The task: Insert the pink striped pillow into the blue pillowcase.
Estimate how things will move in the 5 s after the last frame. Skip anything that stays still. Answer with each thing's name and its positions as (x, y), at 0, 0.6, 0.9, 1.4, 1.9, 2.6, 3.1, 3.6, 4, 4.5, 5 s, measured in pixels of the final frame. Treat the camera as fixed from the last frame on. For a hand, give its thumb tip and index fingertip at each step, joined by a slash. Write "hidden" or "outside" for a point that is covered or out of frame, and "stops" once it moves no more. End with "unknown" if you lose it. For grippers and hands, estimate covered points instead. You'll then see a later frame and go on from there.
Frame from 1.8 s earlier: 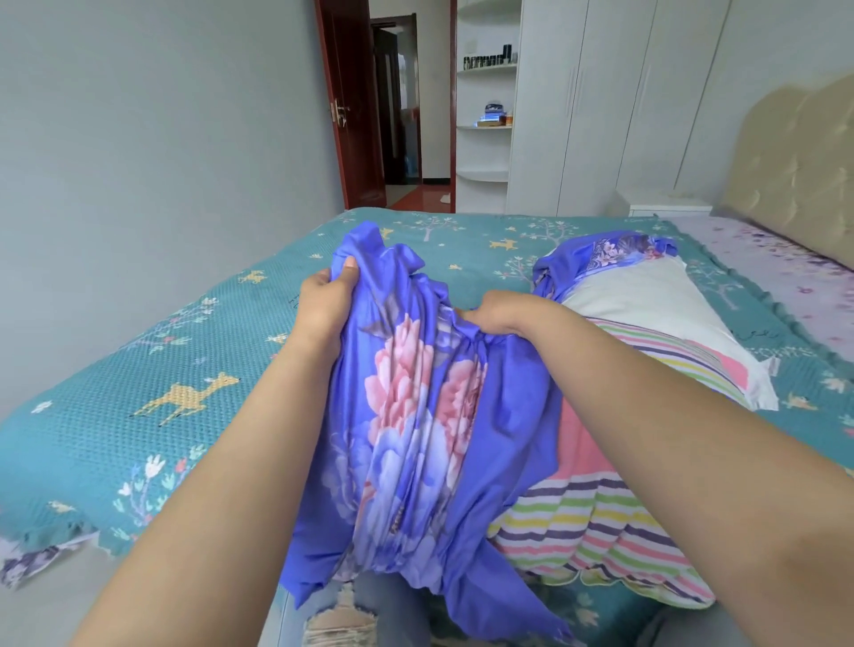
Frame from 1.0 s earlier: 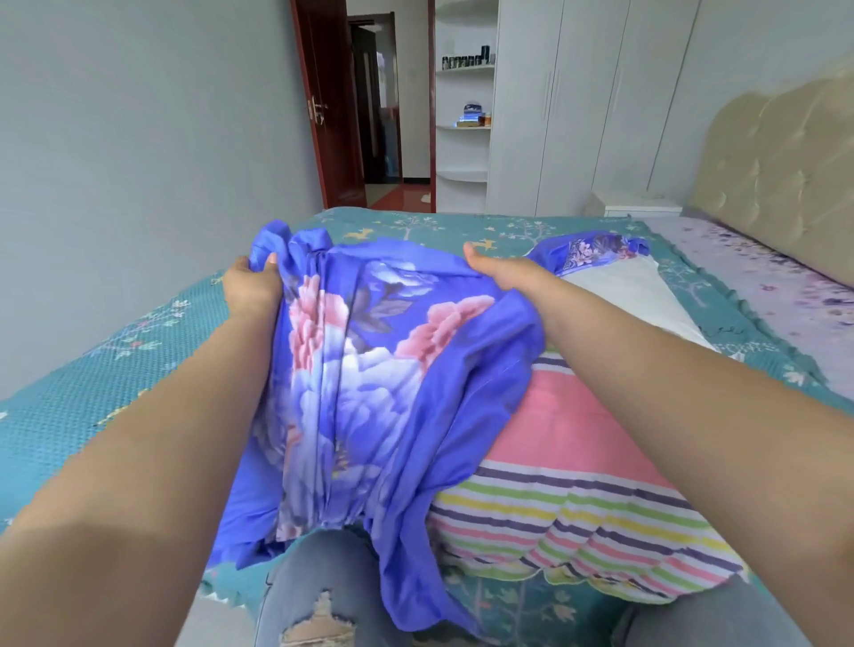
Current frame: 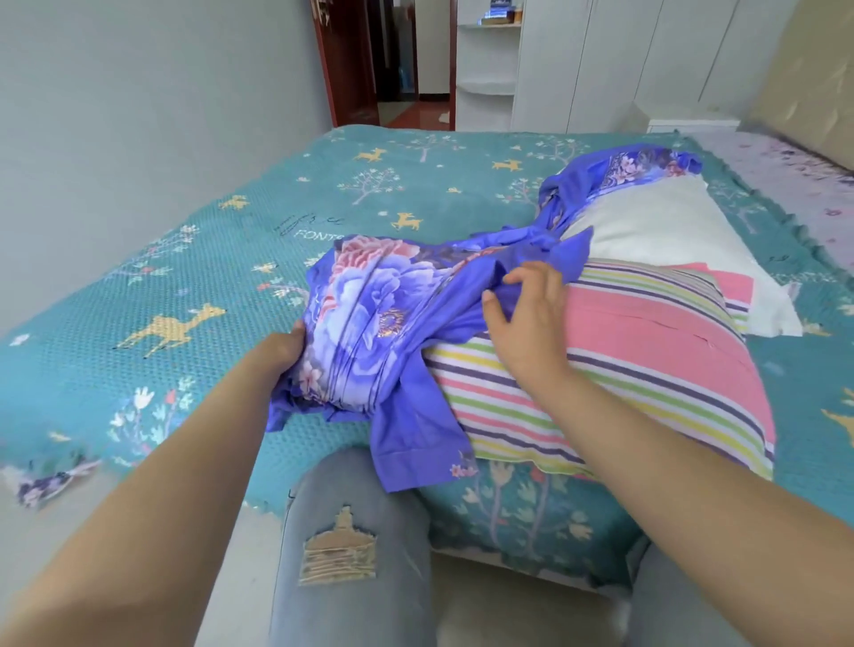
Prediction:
blue floral pillowcase: (407, 327) (415, 319) (417, 284) (464, 307) (437, 334) (451, 347) (480, 356) (502, 260) (442, 321) (434, 316) (439, 364)
pink striped pillow: (621, 367) (621, 367) (652, 371) (654, 423) (681, 409) (701, 396) (765, 318) (765, 318) (765, 318) (765, 318) (684, 369)
left hand: (302, 320)/(294, 344) (289, 317)/(286, 330) (274, 247)/(271, 257) (275, 294)/(268, 308) (304, 325)/(305, 329) (288, 316)/(266, 315) (482, 274)/(462, 270) (644, 281)/(642, 298) (552, 283)/(527, 271) (557, 316)/(539, 327) (457, 241)/(433, 228)
right hand: (488, 292)/(502, 284) (495, 312)/(474, 311) (487, 358)/(521, 334) (651, 320)/(673, 327) (543, 339)/(565, 338) (604, 365)/(630, 362) (572, 294)/(593, 280) (606, 329)/(586, 326) (578, 236)/(575, 276) (509, 260)/(532, 274) (514, 245)/(524, 277)

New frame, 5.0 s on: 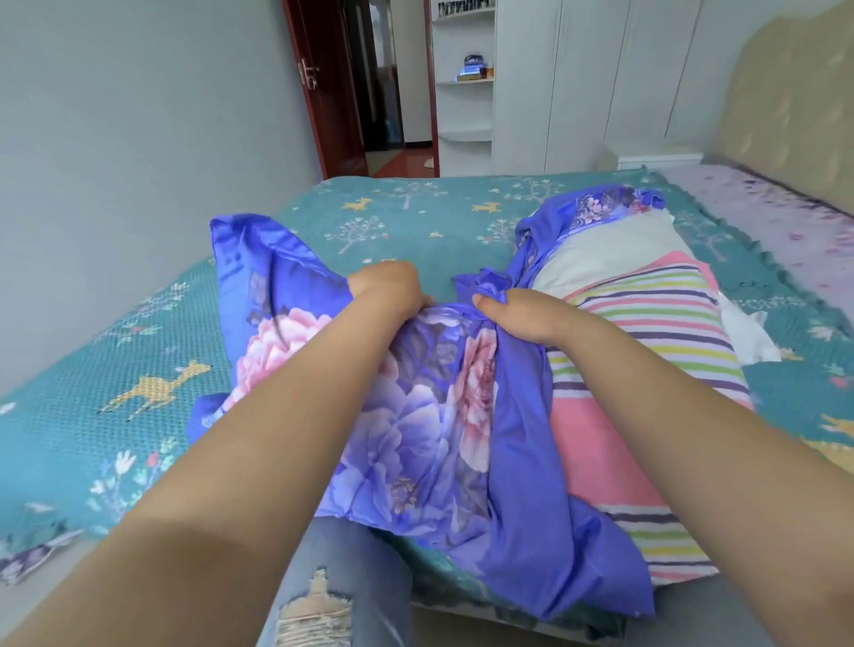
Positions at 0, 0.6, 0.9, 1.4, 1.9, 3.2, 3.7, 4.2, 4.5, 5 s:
blue floral pillowcase: (414, 414) (414, 434) (391, 428) (386, 422) (380, 420) (393, 394) (397, 405) (396, 412) (400, 412) (405, 400)
pink striped pillow: (621, 420) (649, 400) (629, 404) (600, 419) (589, 421) (667, 426) (624, 441) (647, 442) (647, 442) (641, 438)
left hand: (424, 294)/(402, 282) (505, 276)/(514, 300) (437, 280)/(419, 300) (265, 260)/(262, 262) (246, 280)/(253, 282) (409, 241)/(368, 269) (378, 321)/(372, 317) (351, 387)/(328, 366) (338, 491)/(331, 379) (331, 426)/(248, 409)
right hand: (476, 296)/(491, 324) (486, 302)/(475, 313) (466, 318)/(483, 337) (464, 264)/(477, 274) (449, 270)/(464, 289) (617, 219)/(645, 234) (542, 307)/(589, 317) (536, 415)/(539, 415) (533, 437)/(545, 459) (529, 460)/(527, 479)

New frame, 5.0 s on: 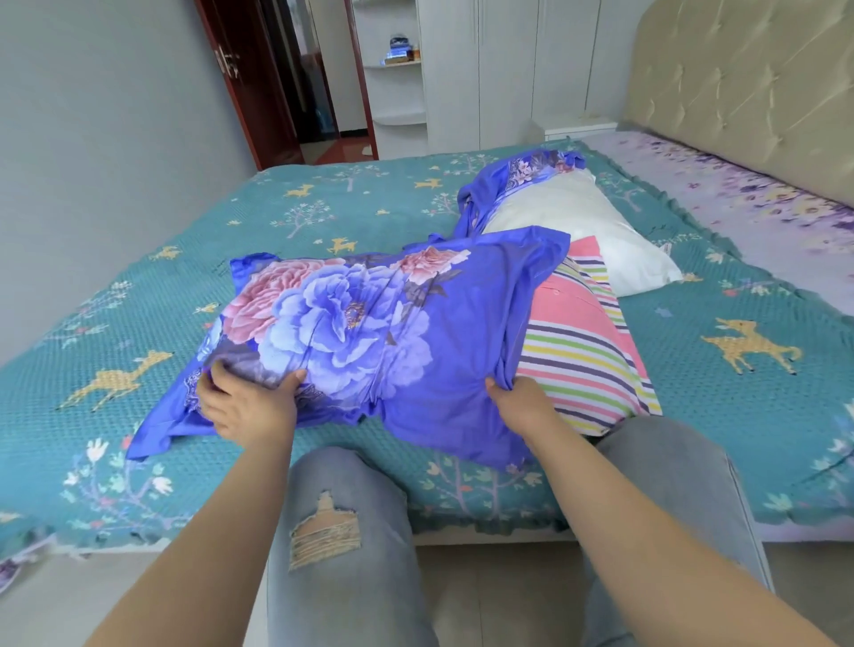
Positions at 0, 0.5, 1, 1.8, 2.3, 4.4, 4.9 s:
blue floral pillowcase: (374, 340) (365, 315) (376, 282) (374, 279) (330, 335) (352, 339) (329, 350)
pink striped pillow: (574, 340) (582, 298) (619, 261) (623, 250) (552, 323) (560, 352) (543, 344)
left hand: (308, 376)/(224, 369) (217, 328)/(239, 348) (218, 296)/(212, 302) (231, 274)/(242, 281) (271, 156)/(258, 155) (465, 277)/(472, 288) (401, 308)/(399, 301)
right hand: (487, 374)/(487, 392) (515, 287)/(520, 287) (561, 238)/(565, 238) (534, 265)/(557, 245) (532, 150)/(537, 142) (489, 286)/(479, 285) (465, 291)/(451, 304)

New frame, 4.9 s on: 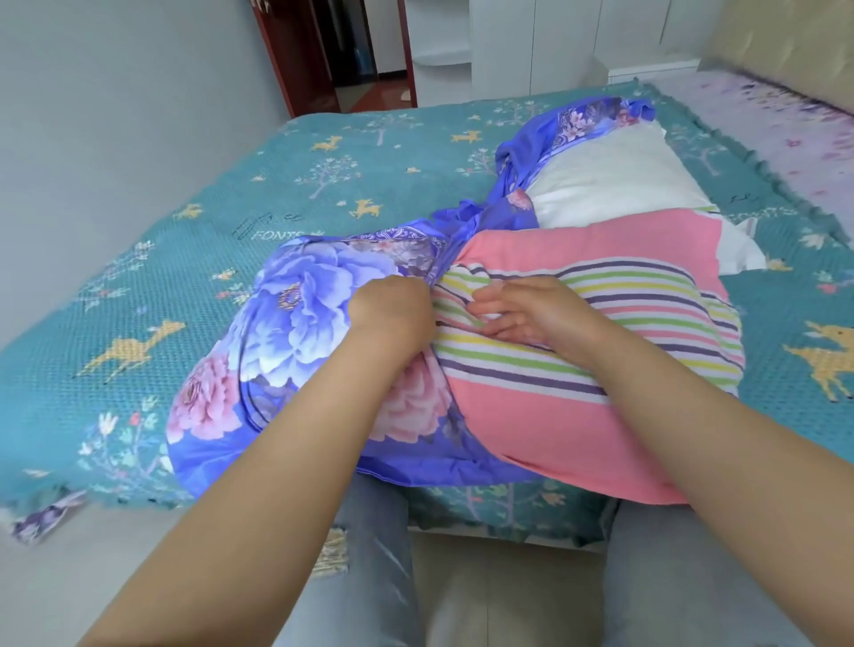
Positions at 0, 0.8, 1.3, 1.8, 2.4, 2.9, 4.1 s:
blue floral pillowcase: (327, 347) (339, 357) (320, 361) (329, 364) (318, 357) (331, 371) (340, 369)
pink striped pillow: (580, 360) (599, 345) (599, 345) (598, 339) (572, 317) stops
left hand: (412, 301)/(411, 292) (475, 306)/(460, 292) (389, 297)/(386, 311) (382, 311)/(362, 307) (405, 289)/(401, 291) (297, 344)/(309, 345) (253, 341)/(238, 361)
right hand: (489, 286)/(472, 300) (453, 284)/(450, 288) (459, 288)/(436, 295) (432, 353)/(441, 285) (420, 305)/(399, 289) (359, 314)/(346, 320) (249, 274)/(262, 281)

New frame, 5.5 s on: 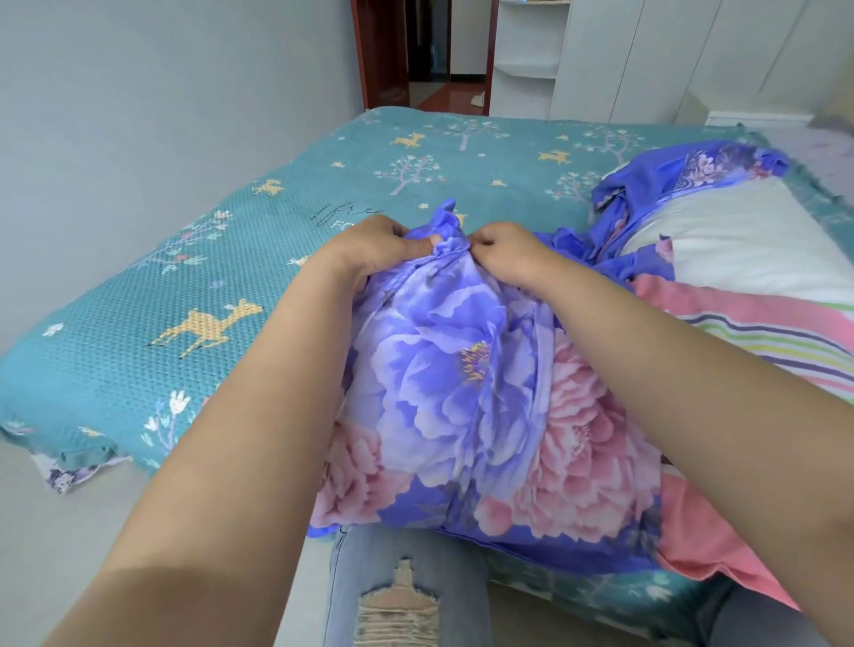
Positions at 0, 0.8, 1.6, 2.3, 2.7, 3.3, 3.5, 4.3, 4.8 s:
blue floral pillowcase: (480, 400) (472, 390) (469, 395) (463, 409) (453, 400) (455, 405) (459, 406) (452, 411) (456, 394)
left hand: (443, 241)/(424, 255) (412, 212)/(414, 204) (377, 236)/(388, 242) (412, 227)/(399, 238) (417, 223)/(416, 256) (422, 230)/(412, 248) (425, 229)/(420, 244) (390, 260)/(393, 277) (414, 229)/(417, 243)
right hand: (467, 243)/(464, 257) (427, 229)/(455, 241) (461, 228)/(481, 232) (450, 283)/(452, 304) (424, 251)/(435, 289) (424, 291)/(422, 281) (429, 300)/(425, 275) (438, 265)/(440, 278) (453, 211)/(458, 221)

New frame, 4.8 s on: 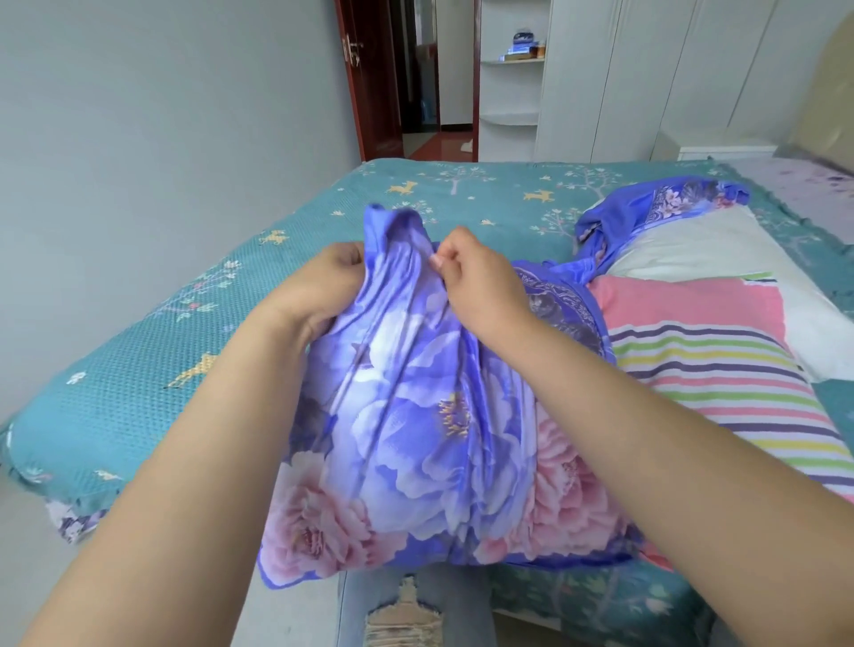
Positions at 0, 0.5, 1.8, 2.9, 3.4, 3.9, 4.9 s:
blue floral pillowcase: (447, 414) (450, 401) (462, 406) (454, 406) (456, 409) (459, 401) (456, 413)
left hand: (403, 271)/(406, 283) (371, 253)/(390, 266) (379, 252)/(369, 261) (373, 246)/(381, 264) (374, 258)/(373, 272) (367, 237)/(371, 241) (433, 240)/(446, 244)
right hand: (436, 254)/(441, 262) (441, 229)/(460, 245) (531, 319)/(520, 325) (441, 277)/(455, 289) (429, 286)/(450, 292) (450, 279)/(471, 283) (463, 221)/(452, 275)

